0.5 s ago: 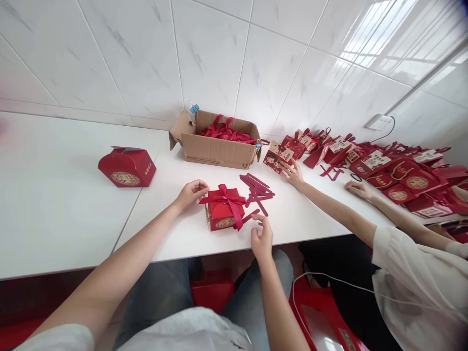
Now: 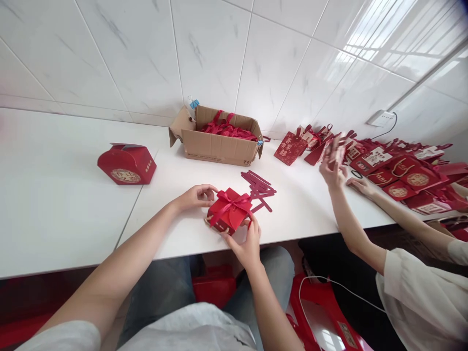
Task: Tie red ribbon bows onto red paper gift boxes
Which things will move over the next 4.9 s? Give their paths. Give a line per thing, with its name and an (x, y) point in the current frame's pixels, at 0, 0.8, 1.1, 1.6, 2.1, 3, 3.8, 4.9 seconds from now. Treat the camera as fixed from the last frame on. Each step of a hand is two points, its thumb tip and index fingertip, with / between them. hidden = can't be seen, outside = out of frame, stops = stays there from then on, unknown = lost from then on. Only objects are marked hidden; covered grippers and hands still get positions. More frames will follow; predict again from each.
red gift box with bow and cord handle: (228, 212) (227, 214) (222, 214) (218, 216) (216, 216) (218, 216) (221, 216) (226, 214)
left hand: (216, 204)/(219, 194) (220, 203)/(218, 202) (216, 197)/(215, 195) (218, 194)/(218, 193) (218, 194)/(221, 194) (214, 194)/(219, 194) (216, 199)/(223, 191) (216, 197)/(227, 186)
right hand: (227, 234)/(240, 220) (248, 207)/(247, 193) (238, 205)/(233, 190) (233, 209)/(225, 205) (230, 208)/(222, 206) (235, 207)/(220, 208) (254, 204)/(251, 196) (213, 239)/(249, 205)

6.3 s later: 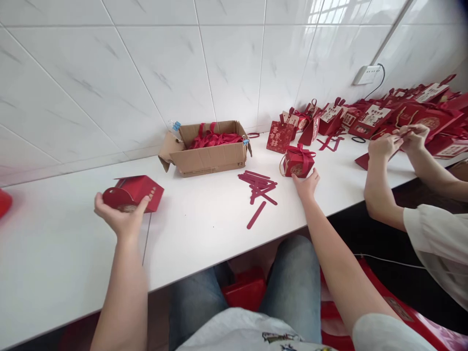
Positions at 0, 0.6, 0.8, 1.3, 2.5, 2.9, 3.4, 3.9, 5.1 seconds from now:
red paper gift box: hidden (214, 183) (214, 183) (214, 183) (214, 183) (214, 183) (214, 183) (214, 183) (221, 214)
red satin ribbon: hidden hidden hidden hidden hidden (224, 209) (237, 251) (242, 241) (255, 232)
right hand: (291, 175)/(313, 167) (291, 175)/(312, 166) (294, 171)/(316, 165) (297, 169)/(316, 165) (309, 170)/(315, 167) (244, 227)/(231, 238) (309, 207)/(310, 212) (342, 213)/(340, 211) (243, 213)/(250, 232)

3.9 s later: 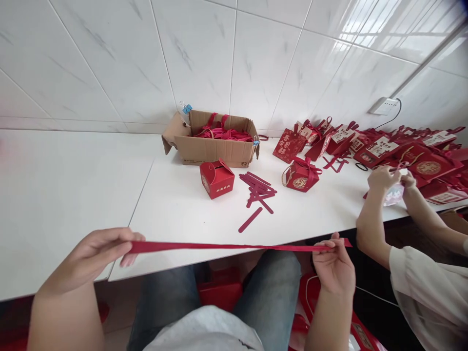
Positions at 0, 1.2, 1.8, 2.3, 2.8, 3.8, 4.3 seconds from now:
red paper gift box: (217, 179) (219, 214) (218, 214) (217, 216) (216, 218) stops
red satin ribbon: (235, 247) (252, 240) (245, 237) (242, 239) (238, 239) (285, 249) (262, 239)
left hand: (142, 234)/(144, 244) (203, 219)/(220, 189) (203, 221)/(221, 190) (204, 221)/(222, 191) (202, 224)/(223, 193) (201, 226)/(223, 195) (201, 230)/(224, 195)
right hand: (340, 239)/(338, 236) (244, 218)/(247, 239) (235, 209)/(240, 224) (233, 212)/(240, 217) (231, 214)/(239, 206) (270, 213)/(265, 211) unknown

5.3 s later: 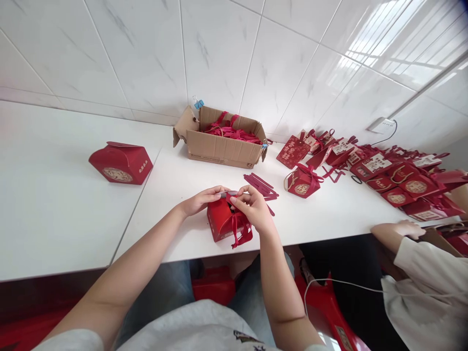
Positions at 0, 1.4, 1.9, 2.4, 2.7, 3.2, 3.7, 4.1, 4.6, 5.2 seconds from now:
red satin ribbon: (239, 222) (214, 189) (233, 210) (211, 188) (215, 180) (222, 167) (226, 166) (224, 161) (230, 166) (230, 167)
left hand: (223, 196)/(232, 196) (171, 168)/(169, 170) unknown
right hand: (232, 198)/(239, 197) (245, 232)/(242, 236) (315, 245)/(301, 262) (301, 185)/(285, 200) (291, 167)/(274, 185) (265, 160)/(256, 156) (269, 149)/(272, 119) (266, 140)/(256, 145) (270, 142)/(258, 150) (267, 141)/(256, 146)

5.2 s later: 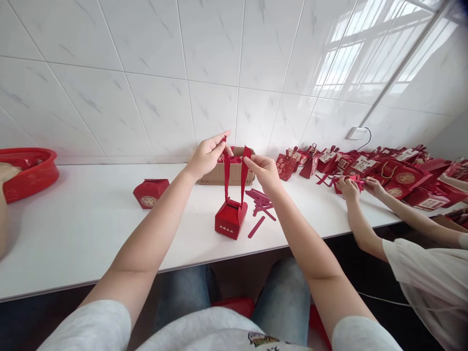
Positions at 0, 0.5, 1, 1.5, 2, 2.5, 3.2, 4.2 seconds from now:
red satin ribbon: (227, 175) (223, 175) (225, 173) (236, 163) (238, 164) (236, 167) (237, 167) (236, 205)
left hand: (231, 143)/(233, 140) (227, 144)/(224, 142) (230, 148)/(228, 145) (240, 146)/(238, 144) (245, 148)/(243, 144) (245, 150)/(238, 145) (239, 172)/(238, 172) (200, 196)/(196, 200)
right hand: (244, 157)/(241, 162) (244, 154)/(242, 157) (246, 150)/(245, 153) (242, 149)/(240, 152) (239, 150)/(238, 152) (234, 156)/(236, 165) (237, 161)/(247, 172) (284, 222)/(281, 228)

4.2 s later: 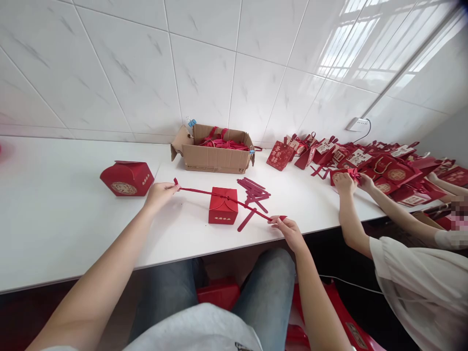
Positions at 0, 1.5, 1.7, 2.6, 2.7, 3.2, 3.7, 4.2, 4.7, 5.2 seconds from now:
left hand: (183, 185)/(178, 190) (213, 190)/(205, 203) (213, 193)/(202, 204) (207, 197)/(201, 204) (207, 197)/(202, 203) (216, 194)/(214, 186) (227, 189)/(227, 192) (215, 193)/(210, 189) (217, 198)/(208, 206) (233, 185)/(232, 184)
right hand: (277, 218)/(272, 224) (236, 194)/(242, 207) (237, 194)/(242, 204) (240, 203)/(244, 207) (242, 209)/(243, 212) (237, 203)/(230, 192) (230, 197)/(229, 193) (227, 195)/(226, 198) (225, 198)/(226, 202) (222, 201)/(224, 210)

